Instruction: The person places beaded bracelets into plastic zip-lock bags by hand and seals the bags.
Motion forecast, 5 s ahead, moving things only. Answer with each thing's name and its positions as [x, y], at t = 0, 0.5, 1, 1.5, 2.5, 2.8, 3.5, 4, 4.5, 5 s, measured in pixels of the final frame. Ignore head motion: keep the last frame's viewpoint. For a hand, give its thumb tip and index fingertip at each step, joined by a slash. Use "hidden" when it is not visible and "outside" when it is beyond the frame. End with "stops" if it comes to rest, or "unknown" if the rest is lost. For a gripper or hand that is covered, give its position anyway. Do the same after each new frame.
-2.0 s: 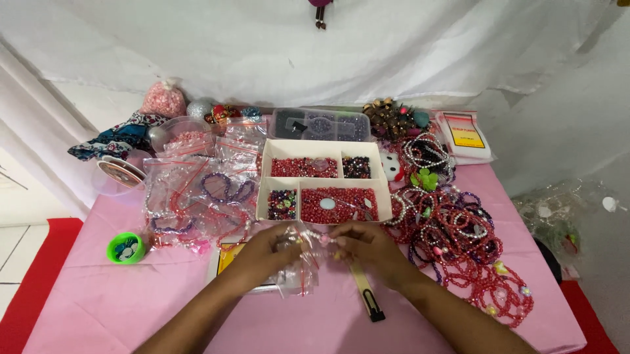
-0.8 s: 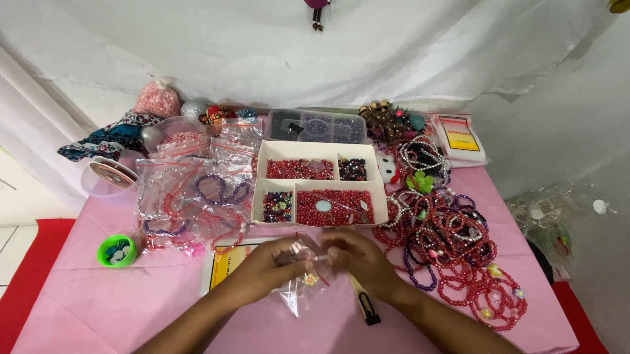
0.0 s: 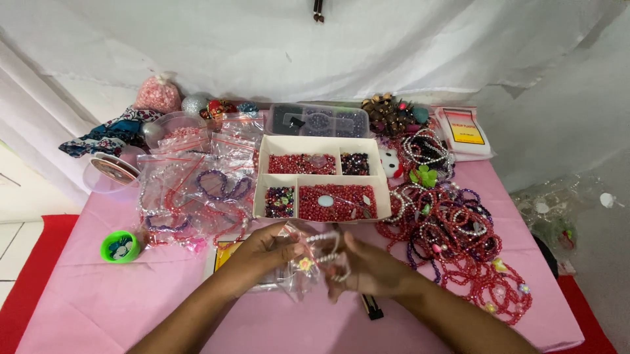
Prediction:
white beaded bracelets with flower charms: [323, 256] [334, 237] [321, 242] [325, 248] [322, 253] [320, 255] [320, 260] [317, 269] [327, 251] [320, 264]
small clear zip-lock bag: [297, 265] [302, 268] [303, 262] [298, 284] [294, 288] [300, 286] [302, 291] [307, 301] [310, 285] [307, 283]
left hand: [302, 248]/[314, 236] [310, 252]/[310, 252] [309, 247]/[312, 241] [313, 257]/[317, 251] [306, 259]/[322, 242] [308, 261]/[326, 238] [308, 263]/[328, 247] [313, 268]/[329, 257] [316, 267]/[326, 252] [310, 258]/[324, 250]
right hand: [346, 237]/[310, 252] [345, 224]/[337, 227] [334, 236]/[322, 230] [333, 243]/[323, 226] [336, 243]/[327, 241] [334, 239]/[331, 240] [334, 242]/[326, 238] [328, 253]/[319, 253] [343, 235]/[333, 236] [331, 245]/[320, 245]

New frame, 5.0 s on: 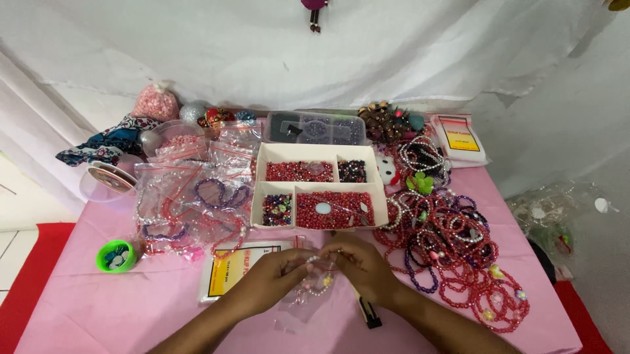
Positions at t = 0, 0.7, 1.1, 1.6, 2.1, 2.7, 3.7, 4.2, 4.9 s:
white beaded bracelets with flower charms: [319, 273] [315, 260] [318, 254] [318, 253] [322, 257] [324, 264] [305, 266] [308, 270] [303, 281]
small clear zip-lock bag: [306, 293] [302, 284] [301, 281] [303, 268] [296, 293] [301, 289] [303, 272] [304, 273] [302, 280]
left hand: [309, 267]/[323, 259] [303, 251]/[317, 245] [305, 249]/[317, 243] [293, 243]/[299, 238] [303, 283]/[316, 260] [309, 283]/[319, 266] [307, 269]/[316, 251] [308, 269]/[320, 253] [305, 261]/[315, 251]
right hand: [330, 255]/[319, 255] [332, 252]/[325, 246] [337, 245]/[330, 238] [338, 244]/[330, 233] [343, 237]/[340, 228] [337, 244]/[336, 232] [340, 247]/[328, 244] [340, 246]/[325, 239] [329, 257]/[314, 250]

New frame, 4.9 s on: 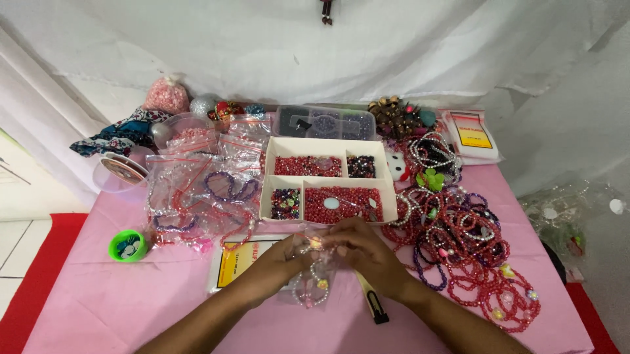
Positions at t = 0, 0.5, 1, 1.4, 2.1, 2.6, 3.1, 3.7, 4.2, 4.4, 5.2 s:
white beaded bracelets with flower charms: [312, 274] [320, 270] [327, 274] [333, 275] [336, 286] [337, 287] [339, 290] [338, 291] [336, 284] stops
small clear zip-lock bag: [311, 272] [320, 266] [328, 269] [333, 270] [336, 279] [336, 279] [337, 285] stops
left hand: [315, 254]/[324, 244] [307, 240]/[321, 233] [306, 238]/[312, 236] [309, 243]/[309, 240] [316, 254]/[314, 240] [315, 254]/[318, 242] [322, 257]/[319, 256] [326, 263]/[326, 258] [318, 254]/[315, 248] [331, 257]/[330, 249] [326, 265]/[322, 261]
right hand: [339, 251]/[324, 243] [338, 246]/[330, 248] [340, 243]/[337, 247] [340, 243]/[340, 248] [333, 253]/[332, 252] [334, 254]/[333, 253] [328, 260]/[321, 256] [327, 261]/[328, 263] [334, 254]/[331, 251] [333, 253]/[333, 251] [332, 259]/[331, 261]

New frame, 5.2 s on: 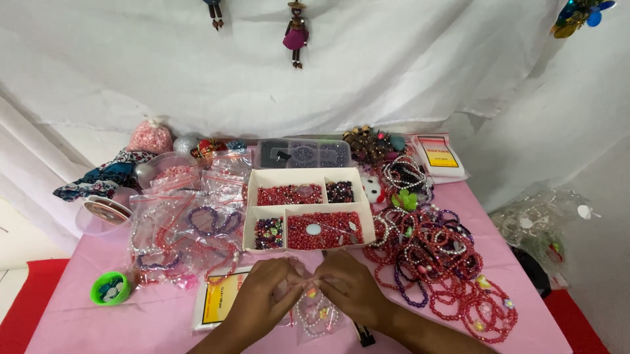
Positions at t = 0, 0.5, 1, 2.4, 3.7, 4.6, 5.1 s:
white beaded bracelets with flower charms: [316, 310] [311, 297] [311, 297] [312, 312] [315, 299] [313, 287] [306, 278]
small clear zip-lock bag: [316, 308] [311, 294] [312, 294] [313, 309] [315, 292] [313, 281] [309, 275]
left hand: [308, 288]/[304, 285] [294, 272]/[296, 262] [293, 271]/[295, 263] [306, 289]/[308, 284] [298, 273]/[299, 266] [285, 258]/[285, 255] [278, 258]/[280, 256]
right hand: [313, 282]/[313, 284] [321, 268]/[320, 268] [326, 267]/[322, 264] [313, 285]/[314, 284] [323, 266]/[321, 266] [330, 252]/[330, 254] [334, 255]/[332, 255]

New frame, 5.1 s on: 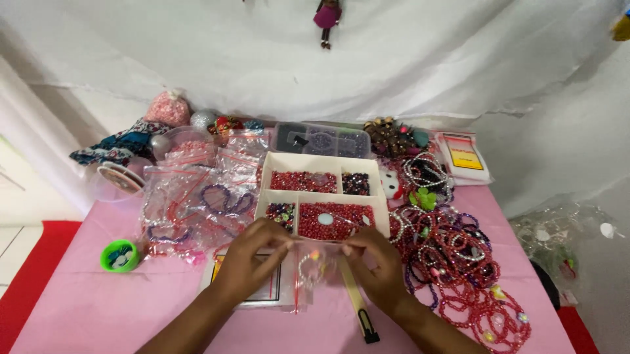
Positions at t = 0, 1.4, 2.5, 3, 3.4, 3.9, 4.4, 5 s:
white beaded bracelets with flower charms: [313, 268] [213, 211] stops
small clear zip-lock bag: [316, 265] [213, 208] stops
small clear zip-lock bag: hidden hidden hidden hidden [321, 289] [336, 251] [333, 273] [308, 306]
cream and black utility knife: [356, 300] [356, 300] [356, 300] [356, 300] [356, 300] [356, 300] [356, 300] [339, 273]
left hand: [288, 246]/[290, 244] [260, 225]/[268, 213] [300, 318]/[315, 255] [301, 315]/[313, 254] [306, 321]/[321, 258] [302, 310]/[306, 249] [313, 285]/[320, 262] [285, 303]/[291, 302]
right hand: [346, 249]/[344, 249] [347, 247]/[337, 250] [320, 277]/[320, 276] [325, 283]/[320, 284] [317, 282]/[318, 277] [363, 237]/[358, 241] [347, 262]/[347, 262] [350, 291]/[351, 278]

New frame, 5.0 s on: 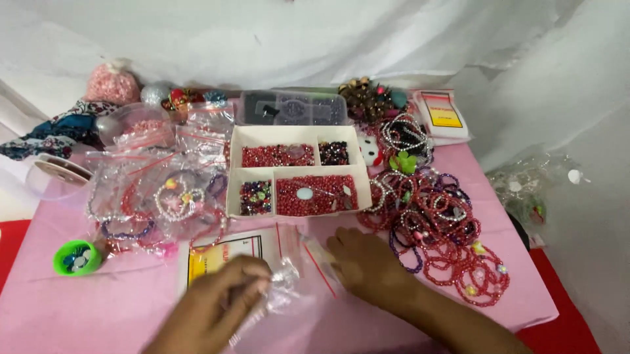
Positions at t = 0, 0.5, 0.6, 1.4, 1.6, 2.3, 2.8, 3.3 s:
small clear zip-lock bag: [290, 290] [307, 302] [310, 302] [325, 292] [329, 293] stops
cream and black utility knife: [320, 253] [379, 277] [384, 289] [369, 284] [366, 285] [368, 285] [358, 287] [357, 287]
left hand: [265, 291]/[271, 288] [289, 285]/[284, 275] [299, 304]/[300, 289] [340, 306]/[338, 272] [339, 305]/[336, 274] [338, 304]/[333, 270] stops
right hand: [334, 265]/[334, 252] [376, 278]/[385, 278] [380, 281]/[382, 284] [379, 301]/[369, 274] [379, 306]/[368, 278] [384, 306]/[369, 278] [375, 311]/[362, 279] [374, 315]/[362, 284]

